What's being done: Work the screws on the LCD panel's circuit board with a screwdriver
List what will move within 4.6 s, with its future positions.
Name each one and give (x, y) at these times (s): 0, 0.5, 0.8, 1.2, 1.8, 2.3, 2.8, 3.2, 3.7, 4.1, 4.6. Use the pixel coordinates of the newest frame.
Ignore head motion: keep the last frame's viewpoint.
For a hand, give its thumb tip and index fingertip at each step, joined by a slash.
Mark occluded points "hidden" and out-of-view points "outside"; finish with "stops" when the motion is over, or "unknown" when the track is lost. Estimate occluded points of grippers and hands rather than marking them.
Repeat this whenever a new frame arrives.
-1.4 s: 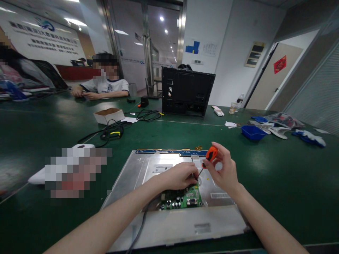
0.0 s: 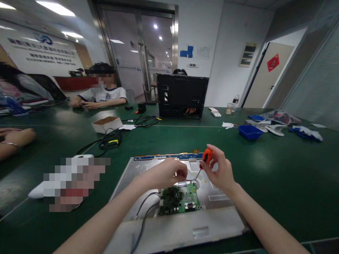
orange and black screwdriver: (206, 158) (221, 169) (231, 177) (228, 176) (218, 178) (220, 177) stops
left hand: (180, 179)/(183, 184) (193, 208)/(197, 216) (195, 205)/(199, 210) (197, 203)/(201, 209) (209, 248)/(203, 220) outside/(202, 218) outside/(207, 216) outside/(205, 217) stops
right hand: (201, 161)/(205, 147) (217, 168)/(224, 152) (227, 176)/(236, 159) (224, 177)/(231, 161) (214, 177)/(223, 161) stops

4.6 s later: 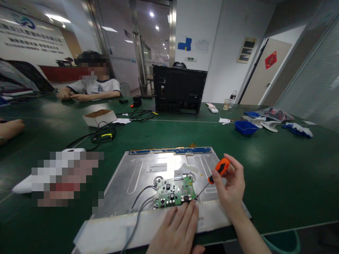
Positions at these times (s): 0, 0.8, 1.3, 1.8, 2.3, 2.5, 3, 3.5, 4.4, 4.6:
orange and black screwdriver: (218, 171) (218, 172) (219, 171) (218, 171) (220, 171) (220, 170) (215, 175) (213, 177) (207, 176) (208, 175)
left hand: (204, 245)/(199, 210) (204, 245)/(198, 211) (202, 244)/(199, 208) (200, 244)/(202, 207) (201, 238)/(200, 210) (202, 239)/(201, 210) (201, 241)/(201, 209) (200, 241)/(202, 207) (191, 222)/(198, 204) (191, 204)/(198, 195)
right hand: (213, 171)/(221, 156) (213, 172)/(222, 158) (213, 172)/(222, 157) (213, 171)/(222, 157) (214, 171)/(223, 156) (214, 170)/(223, 156) (208, 178)/(217, 162) (208, 180)/(216, 164) (205, 182)/(210, 161) (207, 182)/(211, 161)

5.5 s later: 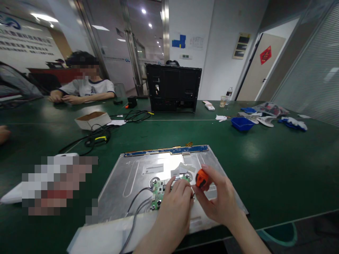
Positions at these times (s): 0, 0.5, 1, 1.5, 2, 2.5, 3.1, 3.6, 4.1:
left hand: (187, 199)/(195, 195) (185, 206)/(194, 197) (201, 248)/(196, 215) stops
right hand: (198, 185)/(200, 168) (198, 184)/(204, 162) (194, 183)/(201, 164) (193, 184)/(194, 165) (196, 182)/(196, 166) (194, 185)/(194, 166) (196, 183)/(196, 171) (199, 185)/(195, 168) (196, 184)/(195, 166)

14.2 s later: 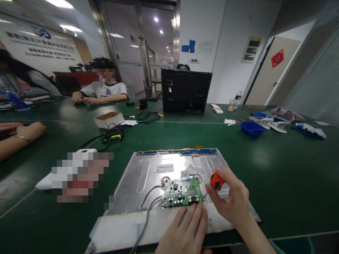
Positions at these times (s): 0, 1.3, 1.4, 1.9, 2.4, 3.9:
left hand: (212, 250)/(206, 213) (202, 230)/(206, 213) (205, 234)/(206, 212) (211, 248)/(206, 213) stops

